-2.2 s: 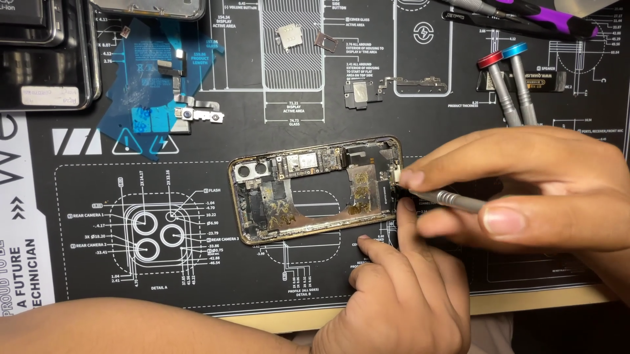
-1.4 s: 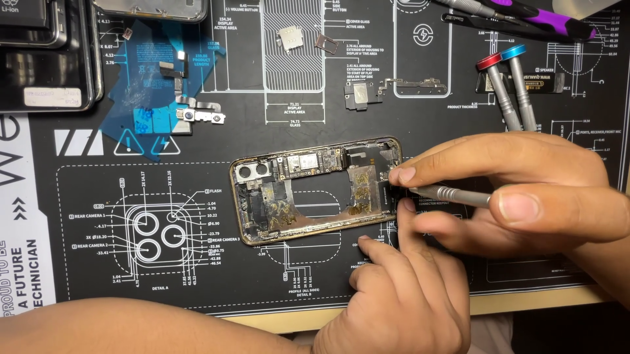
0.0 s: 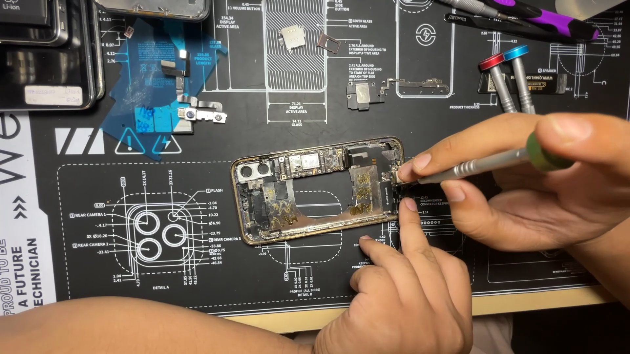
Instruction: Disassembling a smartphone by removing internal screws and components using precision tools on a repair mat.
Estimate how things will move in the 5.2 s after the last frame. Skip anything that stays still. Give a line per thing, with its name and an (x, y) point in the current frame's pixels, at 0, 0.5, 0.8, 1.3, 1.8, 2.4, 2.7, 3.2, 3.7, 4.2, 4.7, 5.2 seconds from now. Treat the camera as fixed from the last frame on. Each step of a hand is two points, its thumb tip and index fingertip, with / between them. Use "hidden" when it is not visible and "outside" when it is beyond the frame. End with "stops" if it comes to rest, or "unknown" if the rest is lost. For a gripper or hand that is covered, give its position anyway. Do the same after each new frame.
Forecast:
green-capped precision screwdriver: (482, 165) (501, 128) (503, 128) (509, 71) (529, 56) (514, 57) (502, 57) (499, 52) (494, 42) (493, 47) (502, 45) (506, 39)
left hand: (432, 250)/(410, 257) (426, 245)/(407, 262) (433, 245)/(409, 248) (439, 240)/(415, 248) (432, 240)/(416, 256) (431, 239)/(416, 259) (422, 229)/(409, 249) (418, 227)/(408, 251) (421, 236)/(410, 253) (417, 234)/(408, 251) (417, 231)/(408, 249) (424, 241)/(413, 253)
right hand: (456, 184)/(554, 123) (468, 159)/(576, 58) (465, 157)/(570, 62) (482, 94)/outside (494, 80)/outside (488, 78)/outside (469, 80)/outside (450, 74)/outside (464, 63)/outside (473, 64)/outside (486, 62)/outside (467, 63)/outside

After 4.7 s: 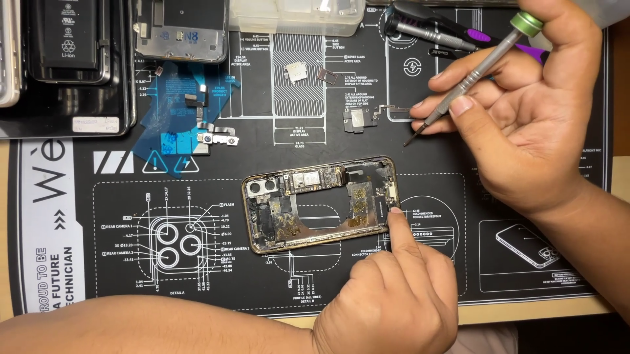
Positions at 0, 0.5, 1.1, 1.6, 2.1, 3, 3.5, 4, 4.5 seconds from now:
green-capped precision screwdriver: (471, 80) (474, 75) (475, 76) (474, 69) (473, 66) (471, 71) (484, 106) (455, 199) (449, 197)
left hand: (405, 238)/(399, 255) (411, 247)/(403, 258) (413, 251)/(405, 258) (416, 245)/(406, 257) (418, 254)/(406, 260) (412, 254)/(402, 258) (412, 246)/(402, 251) (422, 252)/(405, 247) (414, 241)/(402, 243)
right hand: (460, 92)/(520, 12) (445, 93)/outside (435, 95)/(523, 8) (459, 85)/outside (459, 83)/outside (452, 92)/outside (454, 131)/(559, 35) (426, 210)/(499, 185) (423, 210)/(487, 184)

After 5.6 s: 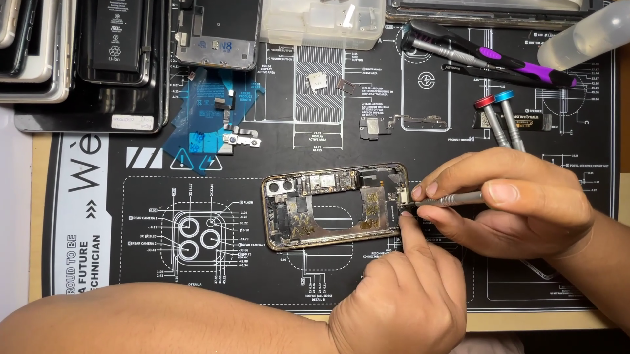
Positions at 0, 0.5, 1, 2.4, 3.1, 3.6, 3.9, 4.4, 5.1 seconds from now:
green-capped precision screwdriver: (456, 200) (451, 204) (448, 210) (444, 222) (447, 214) (565, 141) (594, 98) (562, 96) (539, 93)
left hand: (420, 241)/(411, 240) (412, 225)/(408, 242) (403, 222)/(408, 247) (410, 223)/(424, 255) (443, 252)/(424, 237) (487, 236)/(470, 262) (454, 145)/(414, 151) (438, 143)/(407, 143) (438, 146)/(406, 144)
right hand: (427, 210)/(497, 185) (425, 217)/(486, 199) (423, 218)/(476, 211) (431, 235)/(451, 218) (436, 220)/(488, 219) (540, 146)/(518, 140) (605, 86)/(557, 100) (519, 91)/outside (494, 95)/outside

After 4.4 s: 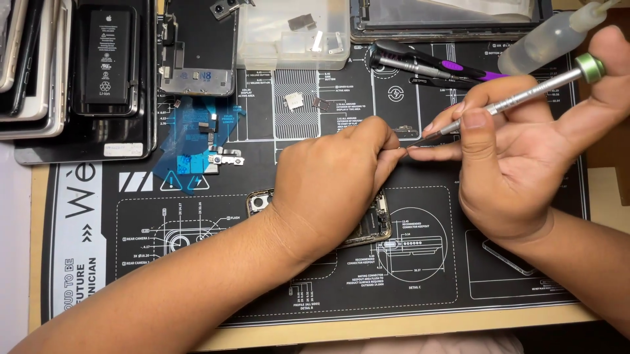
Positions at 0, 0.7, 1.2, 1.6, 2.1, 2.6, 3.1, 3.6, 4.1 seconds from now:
green-capped precision screwdriver: (507, 103) (484, 103) (481, 102) (454, 106) (450, 106) (460, 108) (487, 144) (468, 187) (431, 192)
left hand: (405, 151)/(377, 153) (406, 154)/(376, 155) (405, 168)/(377, 153) (379, 166)/(363, 167) (384, 181)/(360, 169) (360, 240)/(350, 185) (378, 209)/(376, 217) (358, 218)/(360, 235) (355, 222)/(360, 240)
right hand: (472, 101)/(593, 52) (448, 105)/(550, 49) (449, 104)/(543, 49) (424, 119)/(493, 50) (423, 118)/(488, 51) (432, 117)/(506, 51) (452, 149)/(565, 106) (431, 200)/(481, 155) (405, 208)/(462, 174)

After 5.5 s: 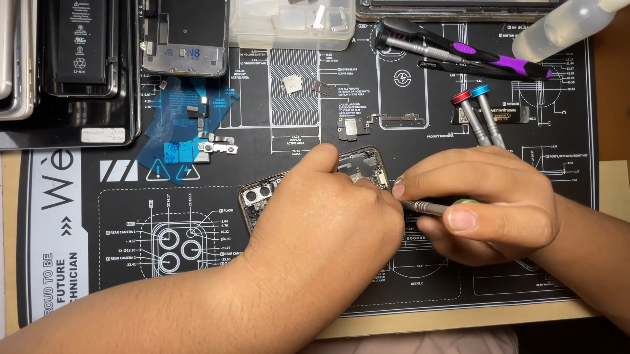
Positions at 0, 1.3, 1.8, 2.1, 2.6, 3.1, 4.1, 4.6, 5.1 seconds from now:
green-capped precision screwdriver: (433, 208) (425, 216) (461, 188) (484, 155) (470, 160) (467, 161) (452, 190) (439, 200) (443, 193)
left hand: (353, 215)/(363, 235) (359, 216)/(363, 237) (361, 228)/(361, 253) (376, 232)/(386, 198) (377, 230)/(369, 220) (372, 226)/(371, 215) (352, 202)/(349, 227) (359, 204)/(346, 230) (367, 203)/(355, 222)
right hand: (428, 217)/(451, 215) (417, 220)/(431, 229) (442, 195)/(521, 184) (463, 159)/(569, 139) (447, 165)/(524, 144) (445, 168)/(508, 146) (441, 200)/(489, 163) (422, 208)/(459, 191) (431, 205)/(473, 172)

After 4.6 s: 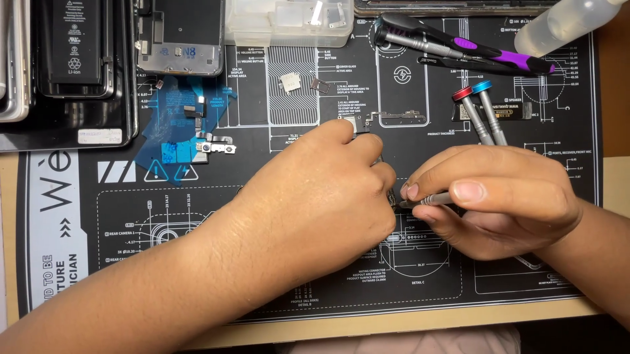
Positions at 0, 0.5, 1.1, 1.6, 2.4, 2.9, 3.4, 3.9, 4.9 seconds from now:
green-capped precision screwdriver: (438, 199) (442, 192) (428, 192) (431, 189) (442, 195) (445, 193) (457, 247) (438, 236) (437, 232)
left hand: (358, 202)/(345, 229) (367, 201)/(354, 221) (370, 197)/(360, 213) (370, 198)/(357, 218) (375, 210)/(360, 225) (373, 210)/(360, 227) (372, 201)/(349, 223) stops
right hand: (421, 206)/(458, 190) (430, 204)/(472, 170) (423, 207)/(450, 168) (425, 207)/(460, 162) (431, 209)/(471, 173) (435, 206)/(478, 167) (414, 241)/(409, 216) (408, 216)/(420, 217) (402, 223)/(409, 210)

